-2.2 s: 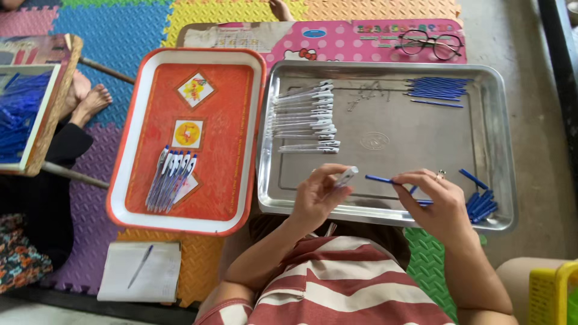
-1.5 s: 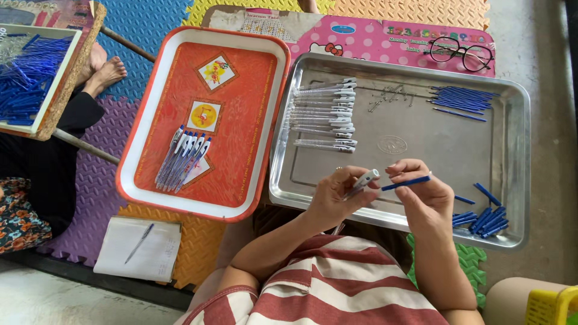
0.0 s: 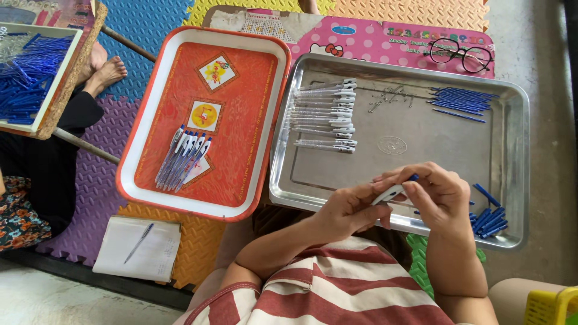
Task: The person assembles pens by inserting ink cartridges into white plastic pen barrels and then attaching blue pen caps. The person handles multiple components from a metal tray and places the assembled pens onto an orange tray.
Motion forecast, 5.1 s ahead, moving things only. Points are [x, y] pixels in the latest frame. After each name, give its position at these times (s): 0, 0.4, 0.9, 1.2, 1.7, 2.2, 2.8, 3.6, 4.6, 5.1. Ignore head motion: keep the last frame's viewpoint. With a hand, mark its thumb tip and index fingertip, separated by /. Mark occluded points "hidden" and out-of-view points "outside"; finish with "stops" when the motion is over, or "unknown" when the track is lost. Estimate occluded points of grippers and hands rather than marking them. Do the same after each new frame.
white pen barrel: [384, 197] [385, 187] [390, 183] [387, 181] [384, 185] [387, 195] [382, 190] [385, 199] [385, 210] [396, 209]
blue pen cap: [411, 180] [401, 165] [405, 166] [400, 166] [402, 172] [414, 183] [404, 178] [408, 191] [410, 208] [418, 203]
left hand: [385, 211]/[398, 197] [381, 209]/[397, 205] [384, 200]/[394, 196] [377, 199]/[388, 194] [377, 196]/[386, 200] [380, 201]/[386, 203] [382, 199]/[381, 213] [380, 207]/[394, 193] [376, 214]/[393, 202] [380, 220]/[394, 214]
right hand: [403, 183]/[396, 185] [415, 184]/[399, 150] [376, 202]/[407, 145] [369, 188]/[374, 160] [427, 178]/[380, 166] [425, 166]/[385, 147] [423, 174]/[372, 186] [413, 195]/[375, 192] [413, 204]/[383, 200] [385, 212]/[389, 184]

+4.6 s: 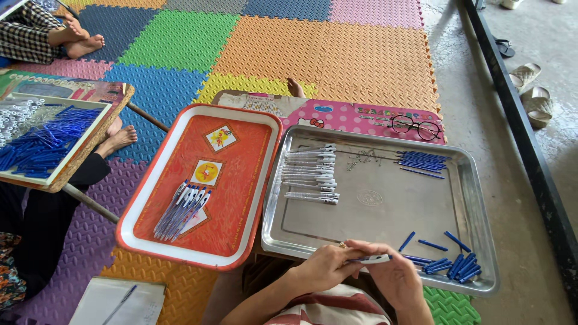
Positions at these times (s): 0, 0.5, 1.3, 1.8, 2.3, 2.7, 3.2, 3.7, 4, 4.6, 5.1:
white pen barrel: [368, 260] [379, 260] [374, 260] [253, 178] [217, 193] [165, 205] hidden hidden hidden hidden hidden
blue pen cap: [390, 257] [397, 254] [397, 252] [230, 153] [233, 174] [174, 188] hidden hidden hidden hidden hidden
left hand: [361, 265]/[375, 253] [366, 271]/[378, 265] [370, 267]/[378, 264] [251, 181]/[257, 168] [216, 204]/[225, 183] [169, 205]/[163, 193] [182, 197]/[169, 183] [198, 203]/[178, 183] [198, 206]/[182, 188] [285, 170]/[299, 146] [361, 171]/[364, 167]
right hand: [392, 253]/[366, 249] [369, 263]/[370, 236] [408, 254]/[388, 237] [405, 246]/[394, 237] [402, 238]/[390, 234] [397, 236]/[388, 233] [396, 236]/[387, 233] [396, 235]/[387, 233] [395, 237]/[387, 234] [394, 244]/[386, 240] [416, 198]/[412, 192]

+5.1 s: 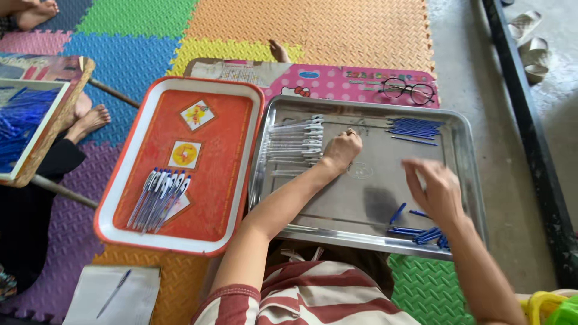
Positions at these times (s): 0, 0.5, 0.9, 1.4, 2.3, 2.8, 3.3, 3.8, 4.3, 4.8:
white pen barrel: [291, 173] [291, 173] [291, 173] [291, 173] [291, 173] [291, 173] [291, 173] [291, 173] [300, 176] [324, 194]
blue ink cartridge: [414, 141] [411, 140] [412, 139] [422, 136] [414, 152] [423, 197] [392, 196] [379, 225] [453, 225] [396, 213]
left hand: [350, 141]/[353, 137] [353, 136]/[359, 135] [362, 137]/[361, 137] [364, 141]/[360, 139] [367, 142]/[369, 138] [329, 156]/[333, 147] [340, 172]/[345, 163] [355, 241]/[359, 207] [303, 186]/[300, 176] [325, 199]/[326, 190]
right hand: [406, 169]/[402, 162] [422, 144]/[418, 145] [423, 140]/[422, 139] [422, 149]/[424, 130] [417, 168]/[407, 154] [424, 202]/[418, 192] [393, 203]/[387, 192] [390, 220]/[384, 217] [468, 229]/[474, 224] [405, 216]/[395, 207]

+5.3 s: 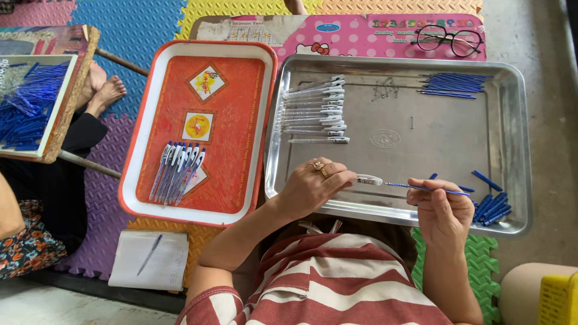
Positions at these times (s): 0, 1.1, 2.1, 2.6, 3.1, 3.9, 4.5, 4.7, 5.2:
white pen barrel: [356, 178] [310, 193] [339, 191] [336, 195] [328, 161] [335, 163] [345, 161] [352, 157] [363, 173]
blue pen cap: hidden [432, 205] [370, 191] hidden hidden [374, 136] [374, 132] [380, 129] [384, 157]
left hand: [352, 183]/[354, 175] [315, 202]/[317, 190] [356, 207]/[356, 201] [349, 206]/[356, 197] [336, 168]/[347, 151] [337, 171]/[350, 151] [349, 171]/[362, 154] [356, 169]/[371, 153] [367, 179]/[380, 163]
right hand: [438, 193]/[427, 183] [443, 191]/[424, 173] [369, 200]/[370, 190] unknown

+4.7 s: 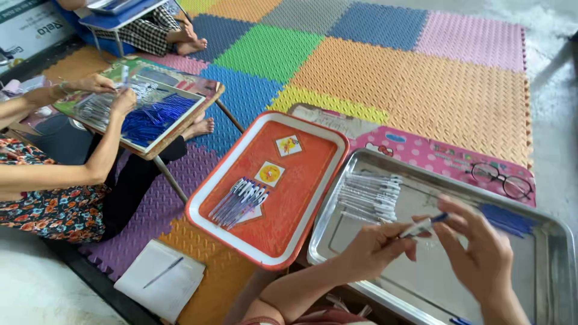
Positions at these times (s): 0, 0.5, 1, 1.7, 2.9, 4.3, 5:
white pen barrel: [408, 232] [413, 251] [419, 266] [432, 271] hidden hidden hidden
blue pen cap: [438, 218] [434, 244] [444, 260] [462, 265] hidden hidden hidden
left hand: [411, 243]/[425, 236] [414, 259]/[428, 250] [411, 278]/[425, 263] [421, 282]/[435, 265] [398, 293]/[411, 283] [259, 195]/[242, 176] [258, 196]/[238, 178]
right hand: [437, 226]/[437, 203] [429, 256]/[426, 233] [452, 263]/[436, 255] [430, 274]/[437, 243] unknown

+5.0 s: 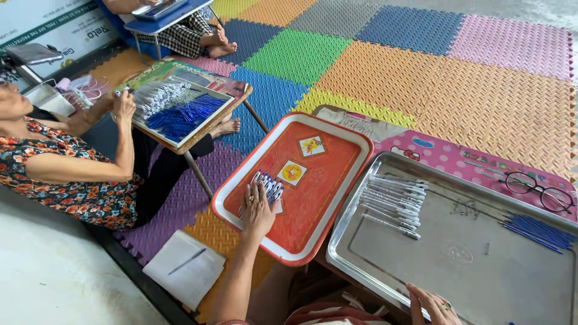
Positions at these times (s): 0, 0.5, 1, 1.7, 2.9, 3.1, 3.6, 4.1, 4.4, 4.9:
blue ink cartridge: hidden hidden hidden hidden [545, 240] [553, 244] [559, 323] [535, 315] [463, 293] [498, 299]
small metal spring: [487, 248] [487, 248] [487, 248] [487, 248] [477, 242] [477, 233] [484, 267] [481, 276] hidden hidden
left hand: [279, 199]/[260, 180] [338, 143]/[325, 104] [315, 13]/[288, 8] [435, 139]/[446, 131] [467, 247]/[479, 240] [467, 233]/[474, 233] [473, 276]/[478, 247] [472, 286]/[480, 255] [463, 286]/[475, 258] [392, 239]/[391, 231]

